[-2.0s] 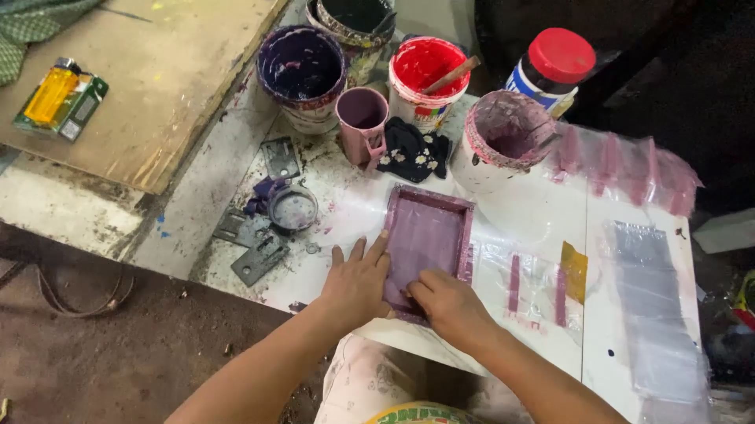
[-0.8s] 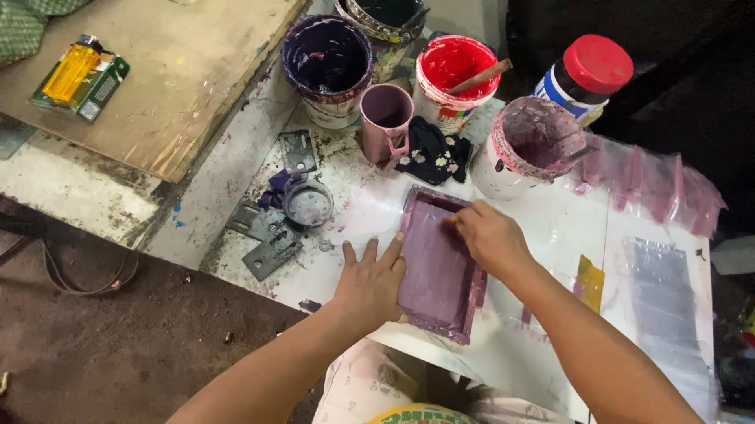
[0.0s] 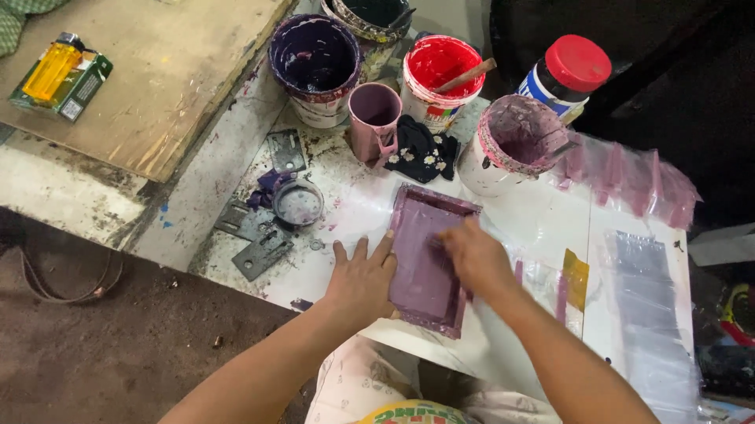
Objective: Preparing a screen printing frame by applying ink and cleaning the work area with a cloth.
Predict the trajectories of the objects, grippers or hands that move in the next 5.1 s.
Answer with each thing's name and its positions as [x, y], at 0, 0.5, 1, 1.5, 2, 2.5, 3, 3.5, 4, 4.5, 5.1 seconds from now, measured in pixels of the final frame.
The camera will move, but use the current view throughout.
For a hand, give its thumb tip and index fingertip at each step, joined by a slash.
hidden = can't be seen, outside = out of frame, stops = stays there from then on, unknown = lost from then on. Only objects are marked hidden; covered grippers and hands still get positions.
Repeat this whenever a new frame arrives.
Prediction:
small yellow squeegee: [442, 240] [441, 270] [413, 296] [438, 221] [422, 290] [444, 246] [439, 231] [423, 271] [436, 217] [412, 284] [447, 221]
right hand: [448, 242]/[448, 241] [439, 274]/[440, 274] [417, 293]/[421, 302] [435, 221]/[437, 219] [424, 286]/[421, 290] [444, 248]/[444, 247] [438, 234]/[440, 230] [427, 283]/[420, 273] [434, 219]/[435, 217] [416, 292]/[417, 290] [445, 224]/[444, 222]

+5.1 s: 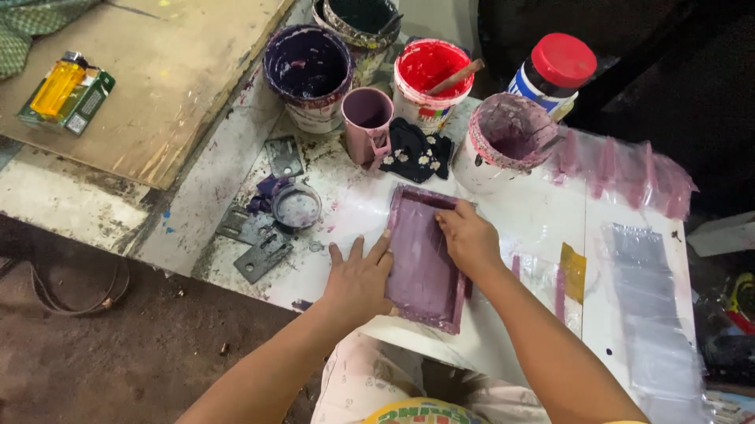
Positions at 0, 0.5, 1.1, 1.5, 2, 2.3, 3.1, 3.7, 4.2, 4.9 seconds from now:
small yellow squeegee: [442, 219] [422, 305] [430, 219] [414, 307] [423, 235] [411, 305] [420, 309] [424, 252] [422, 303] [443, 243]
right hand: [441, 222]/[440, 220] [423, 310]/[420, 306] [429, 221]/[430, 220] [419, 309]/[413, 304] [420, 235]/[422, 236] [415, 304]/[414, 300] [428, 316]/[422, 312] [421, 255]/[421, 254] [421, 309]/[432, 312] [446, 239]/[453, 242]

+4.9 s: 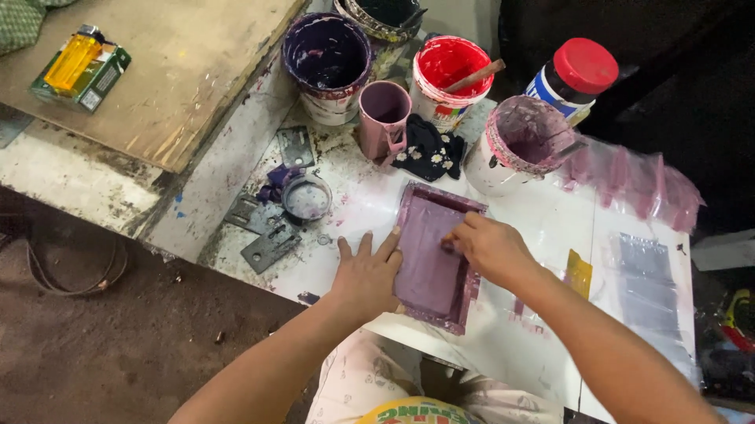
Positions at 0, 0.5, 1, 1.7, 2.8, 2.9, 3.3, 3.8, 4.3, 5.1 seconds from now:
small yellow squeegee: [452, 243] [457, 220] [447, 219] [459, 221] [455, 235] [459, 218] [443, 244] [445, 236] [426, 280] [444, 279]
right hand: [456, 240]/[462, 243] [459, 219]/[464, 220] [447, 216]/[450, 216] [463, 218]/[466, 221] [454, 237]/[458, 234] [459, 220]/[461, 217] [444, 248]/[441, 245] [452, 238]/[449, 235] [434, 288]/[428, 283] [449, 282]/[446, 280]

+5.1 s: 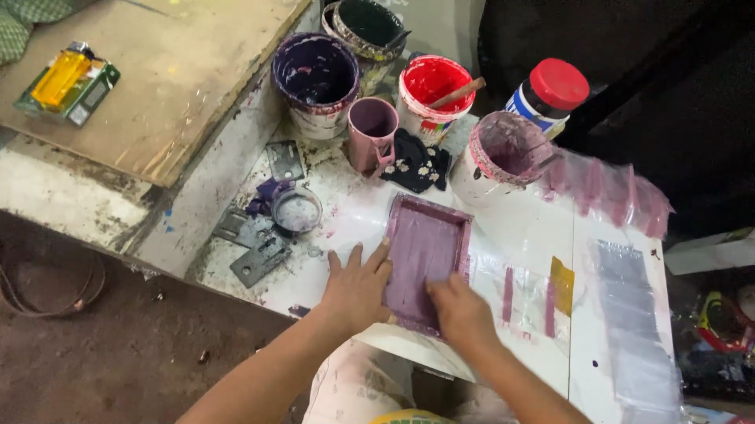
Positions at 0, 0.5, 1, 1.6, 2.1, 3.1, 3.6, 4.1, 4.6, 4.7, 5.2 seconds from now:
small yellow squeegee: [432, 289] [441, 219] [419, 311] [420, 270] [427, 248] [435, 243] [419, 278] [443, 232] [417, 319] [419, 301] [422, 259]
right hand: [437, 291]/[434, 289] [442, 221]/[441, 218] [422, 311]/[417, 309] [423, 276]/[419, 273] [430, 248]/[433, 246] [439, 245]/[440, 243] [421, 286]/[417, 278] [443, 237]/[442, 232] [425, 323]/[417, 317] [425, 295]/[419, 293] [425, 262]/[420, 257]

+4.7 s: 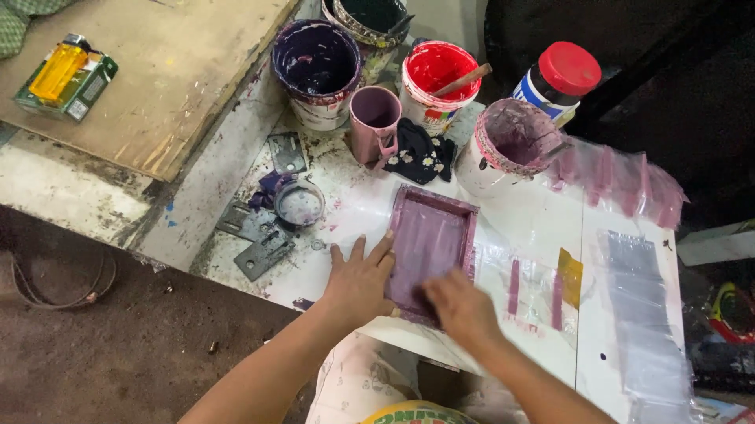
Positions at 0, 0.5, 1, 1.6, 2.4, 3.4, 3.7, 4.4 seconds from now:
purple-stained screen printing frame: [428, 257] [428, 257] [428, 257] [428, 257] [427, 258] [429, 260] [427, 259] [313, 228]
small yellow squeegee: [425, 292] [428, 251] [413, 312] [419, 311] [308, 277] stops
left hand: [396, 310]/[390, 255] [398, 309]/[390, 256] [396, 308]/[389, 256] [394, 295]/[390, 254] [387, 251]/[375, 239] [393, 247]/[384, 256] [391, 246]/[384, 255] [269, 220]/[259, 238]
right hand: [430, 286]/[424, 284] [431, 253]/[425, 249] [415, 317]/[413, 315] [414, 323]/[416, 307] [575, 326]/[583, 308] [561, 326]/[565, 315] stops

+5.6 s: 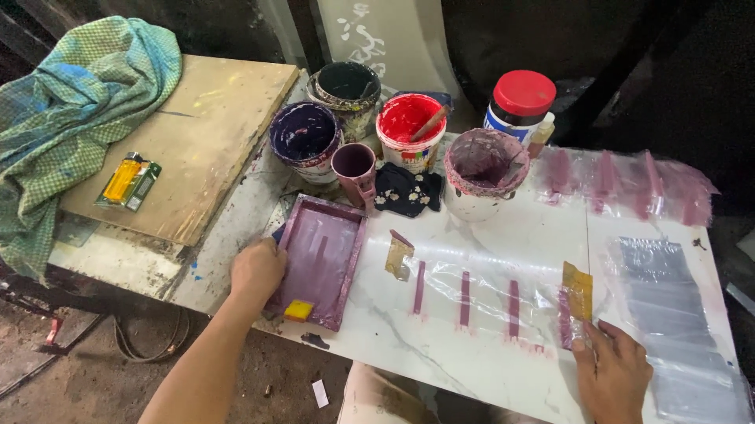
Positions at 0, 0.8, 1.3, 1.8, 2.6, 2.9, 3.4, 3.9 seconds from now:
clear plastic sheet with four purple stripes: [490, 297] [490, 297] [490, 297] [482, 294] [481, 294] [481, 291] [502, 291] [632, 266]
left hand: [280, 252]/[274, 264] [286, 251]/[272, 251] [382, 282]/[377, 265] [391, 275]/[388, 257] [398, 265]/[393, 265] [398, 263]/[394, 263] [406, 256]/[408, 260] [544, 240]/[541, 253]
right hand: [579, 344]/[587, 327] [581, 343]/[586, 325] [606, 345]/[611, 326] [578, 300]/[580, 293] [571, 298]/[573, 299] [573, 296]/[576, 301] [614, 299]/[614, 303] outside

